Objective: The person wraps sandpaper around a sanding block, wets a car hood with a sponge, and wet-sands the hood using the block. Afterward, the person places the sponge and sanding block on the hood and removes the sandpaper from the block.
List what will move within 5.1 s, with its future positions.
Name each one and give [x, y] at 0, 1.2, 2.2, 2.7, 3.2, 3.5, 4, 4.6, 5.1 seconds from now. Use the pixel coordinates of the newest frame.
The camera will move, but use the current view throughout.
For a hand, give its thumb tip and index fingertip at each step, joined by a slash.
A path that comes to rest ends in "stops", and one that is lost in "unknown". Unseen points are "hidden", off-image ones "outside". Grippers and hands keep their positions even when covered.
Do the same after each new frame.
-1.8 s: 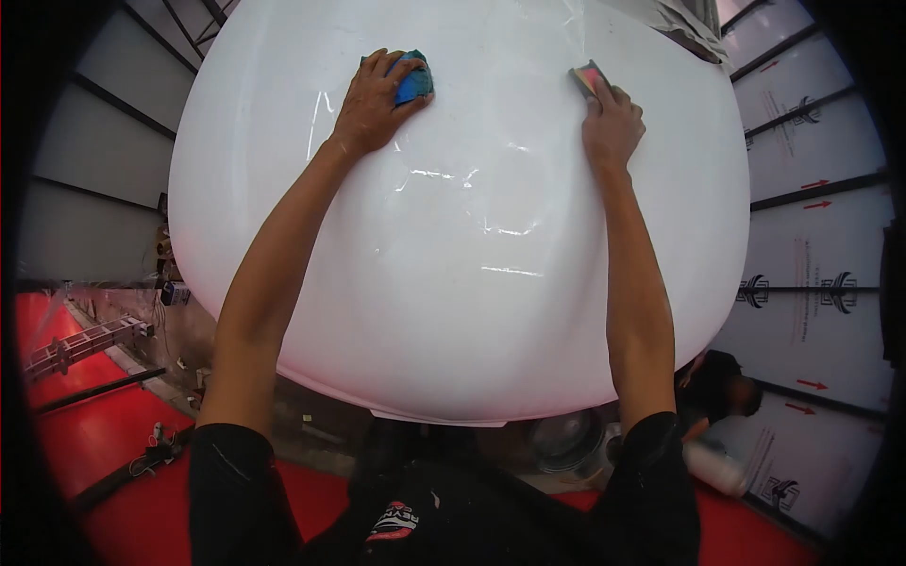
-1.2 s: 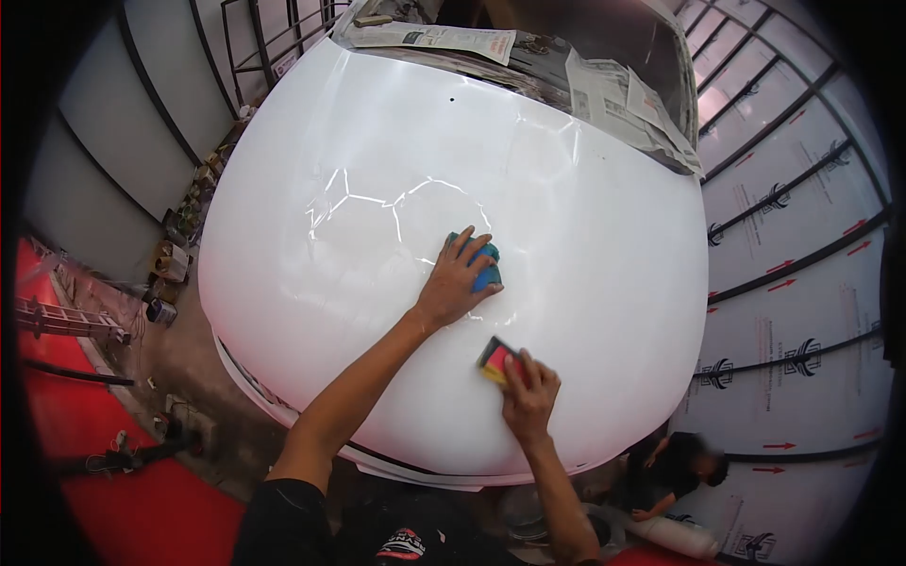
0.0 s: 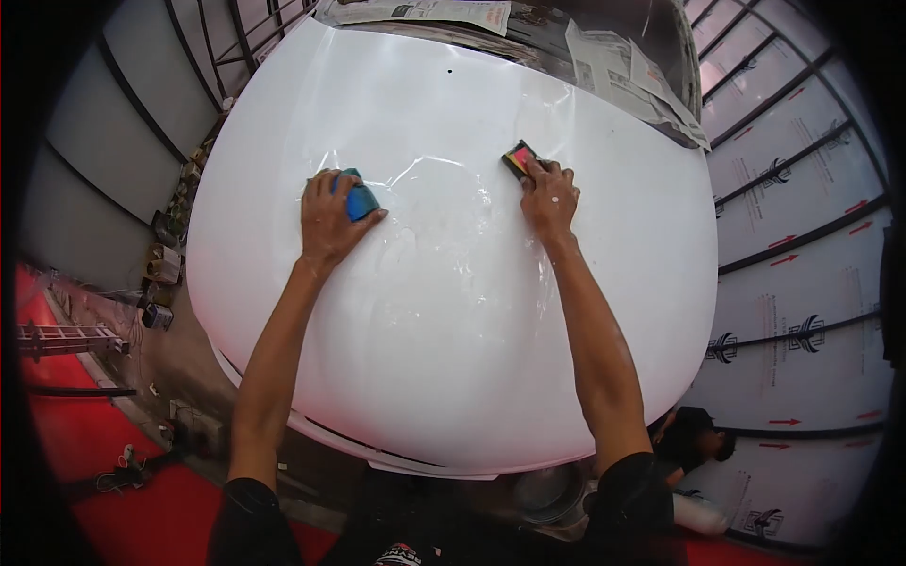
blue and green sponge: [355, 197] [307, 208] stops
red and yellow sanding block with sandpaper: [522, 160] [482, 150] [499, 123] [503, 86] [497, 315] [508, 97] [498, 137] [518, 214] [530, 79]
left hand: [376, 210]/[355, 180] [322, 227]/[312, 179] [325, 235]/[310, 179] stops
right hand: [525, 182]/[528, 159] [489, 168]/[488, 147] [509, 141]/[505, 119] [508, 100]/[509, 84] [510, 338]/[497, 307] [516, 112]/[513, 96] [504, 162]/[505, 135] [535, 242]/[524, 205] [534, 89]/[535, 76]

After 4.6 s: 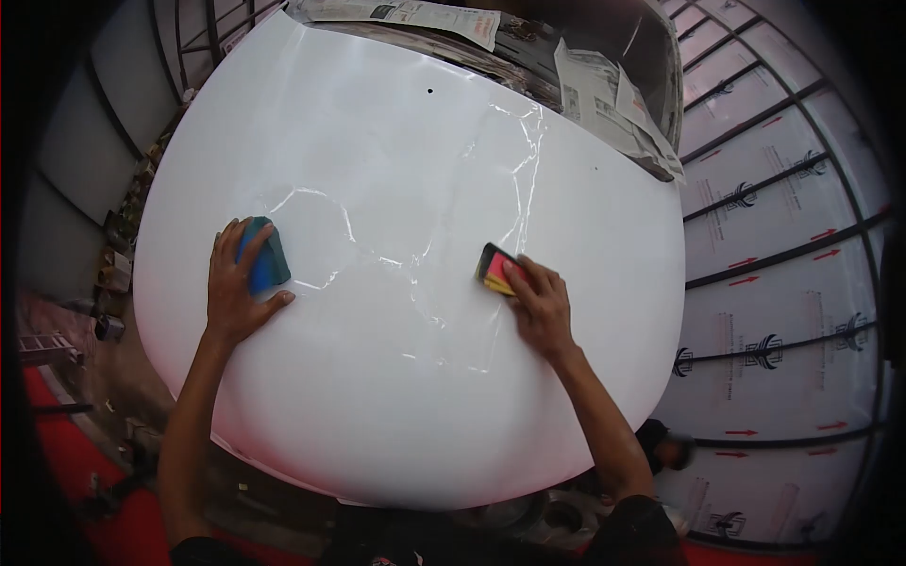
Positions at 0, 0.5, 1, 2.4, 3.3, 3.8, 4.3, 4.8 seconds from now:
red and yellow sanding block with sandpaper: [498, 270] [517, 106] [489, 457] [526, 411] [542, 210] [467, 392] [461, 161] [415, 440]
right hand: [513, 299]/[507, 264] [520, 117]/[522, 102] [496, 467]/[495, 454] [537, 422]/[532, 404] [543, 236]/[547, 209] [481, 409]/[470, 388] [468, 181]/[468, 158] [432, 453]/[417, 438]

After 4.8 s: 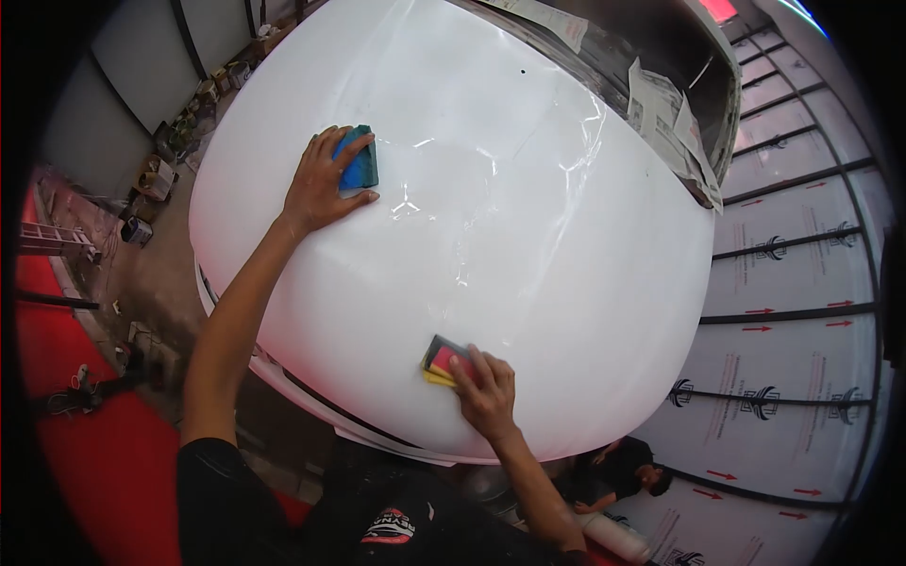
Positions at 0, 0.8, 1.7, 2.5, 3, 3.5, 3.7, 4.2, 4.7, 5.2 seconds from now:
red and yellow sanding block with sandpaper: [449, 362] [482, 202] [556, 64] [520, 168] [549, 63] [488, 348] [520, 265] [572, 77] [507, 343] [593, 117]
right hand: [459, 381]/[453, 358] [490, 231]/[492, 200] [557, 75]/[562, 64] [528, 198]/[526, 162] [553, 70]/[558, 59] [491, 362]/[493, 332] [530, 290]/[524, 256] [574, 87]/[579, 75] [511, 372]/[515, 343] [594, 130]/[597, 117]

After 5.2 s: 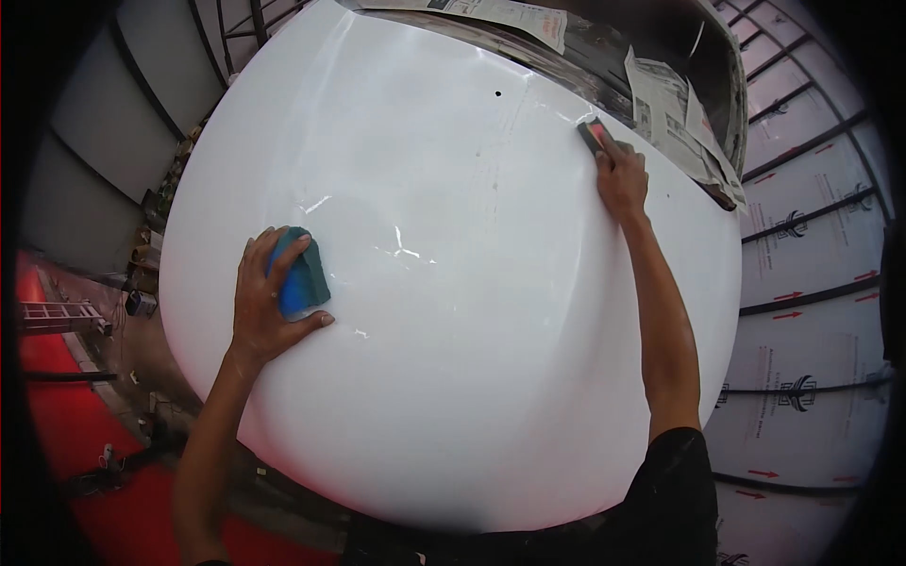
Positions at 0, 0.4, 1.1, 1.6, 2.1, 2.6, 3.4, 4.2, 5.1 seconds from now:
blue and green sponge: [299, 273] [301, 273] [303, 274] [301, 275] [302, 274] [303, 276] [302, 274] [303, 279] [408, 275]
red and yellow sanding block with sandpaper: [596, 136] [589, 135] [592, 339] [618, 142] [518, 485] [594, 149] [594, 385] [596, 396] [678, 227]
left hand: [323, 318]/[304, 239] [327, 318]/[306, 240] [323, 311]/[305, 239] [326, 312]/[305, 239] [321, 308]/[302, 241] [318, 308]/[307, 241] [320, 306]/[302, 241] [318, 304]/[307, 243] [417, 304]/[425, 239]
right hand: [600, 153]/[601, 134] [589, 151]/[593, 133] [599, 370]/[602, 339] [619, 159]/[623, 141] [520, 498]/[523, 484] [597, 169]/[601, 147] [596, 411]/[603, 384] [584, 422]/[605, 399] [673, 243]/[681, 227]

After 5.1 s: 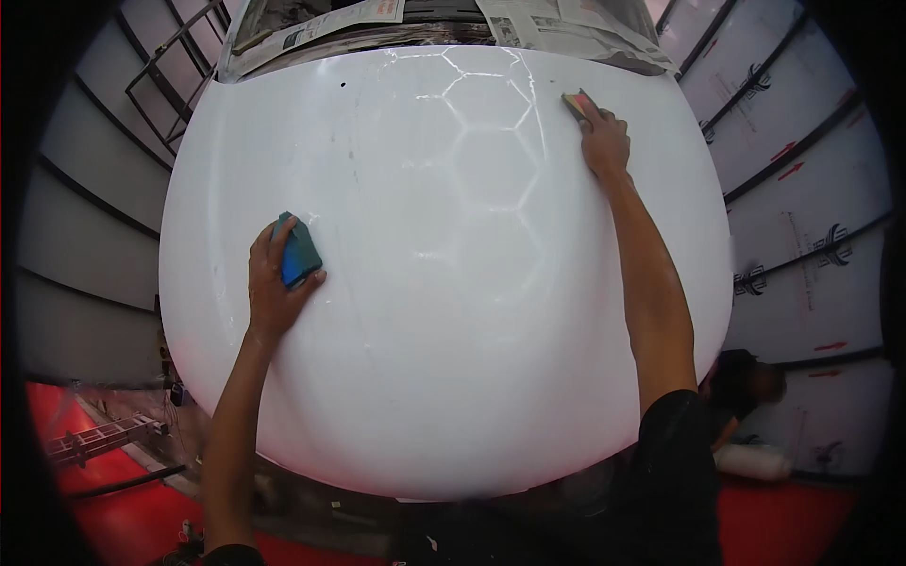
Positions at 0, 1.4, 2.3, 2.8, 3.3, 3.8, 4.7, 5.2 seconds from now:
blue and green sponge: [296, 250] [462, 413] [542, 424] [675, 381] [493, 255] [371, 210] [344, 194] [337, 188]
red and yellow sanding block with sandpaper: [579, 105] [527, 464] [640, 345] [606, 397] [657, 201] [647, 376] [646, 167] [608, 192]
left hand: [319, 272]/[293, 217] [457, 398]/[440, 370] [510, 405]/[523, 367] [669, 358]/[649, 357] [469, 262]/[442, 202] [346, 222]/[350, 169] [349, 207]/[328, 175] [351, 213]/[324, 171]
right hand: [581, 122]/[584, 104] [534, 475]/[539, 460] [624, 366]/[647, 345] [583, 410]/[612, 388] [644, 213]/[663, 204] [628, 400]/[655, 376] [642, 184]/[650, 164] [615, 219]/[613, 183]

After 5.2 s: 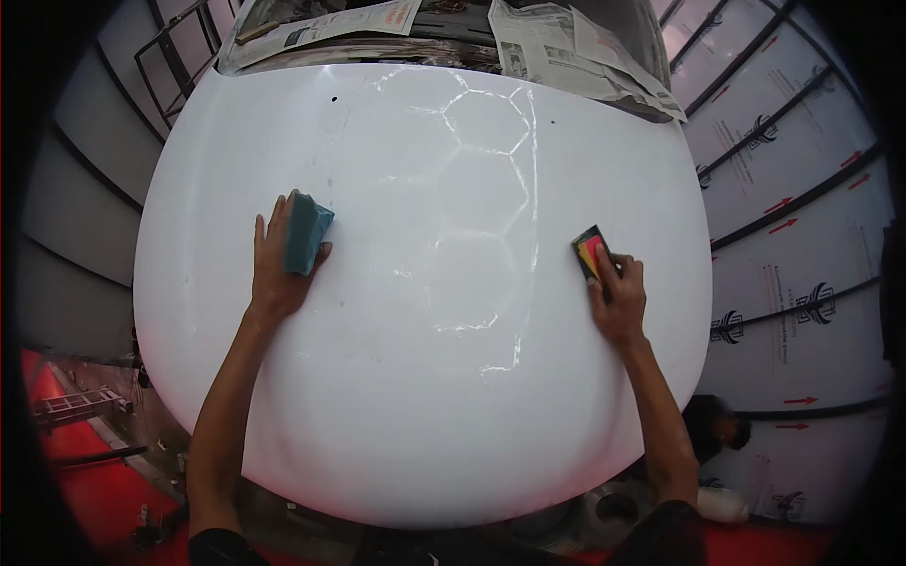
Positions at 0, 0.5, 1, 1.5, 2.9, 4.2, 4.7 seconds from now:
blue and green sponge: [306, 232] [307, 239] [311, 252] [303, 229] [304, 237] stops
red and yellow sanding block with sandpaper: [592, 253] [589, 184] [543, 296] [515, 291] [536, 416] [520, 419] [520, 419]
left hand: [323, 246]/[300, 199] [328, 244]/[303, 202] [328, 241]/[296, 196] [285, 235]/[269, 193] outside unknown
right hand: [594, 282]/[599, 245] [590, 202]/[592, 179] [549, 321]/[548, 287] [519, 315]/[522, 283] [457, 440]/[503, 413] unknown

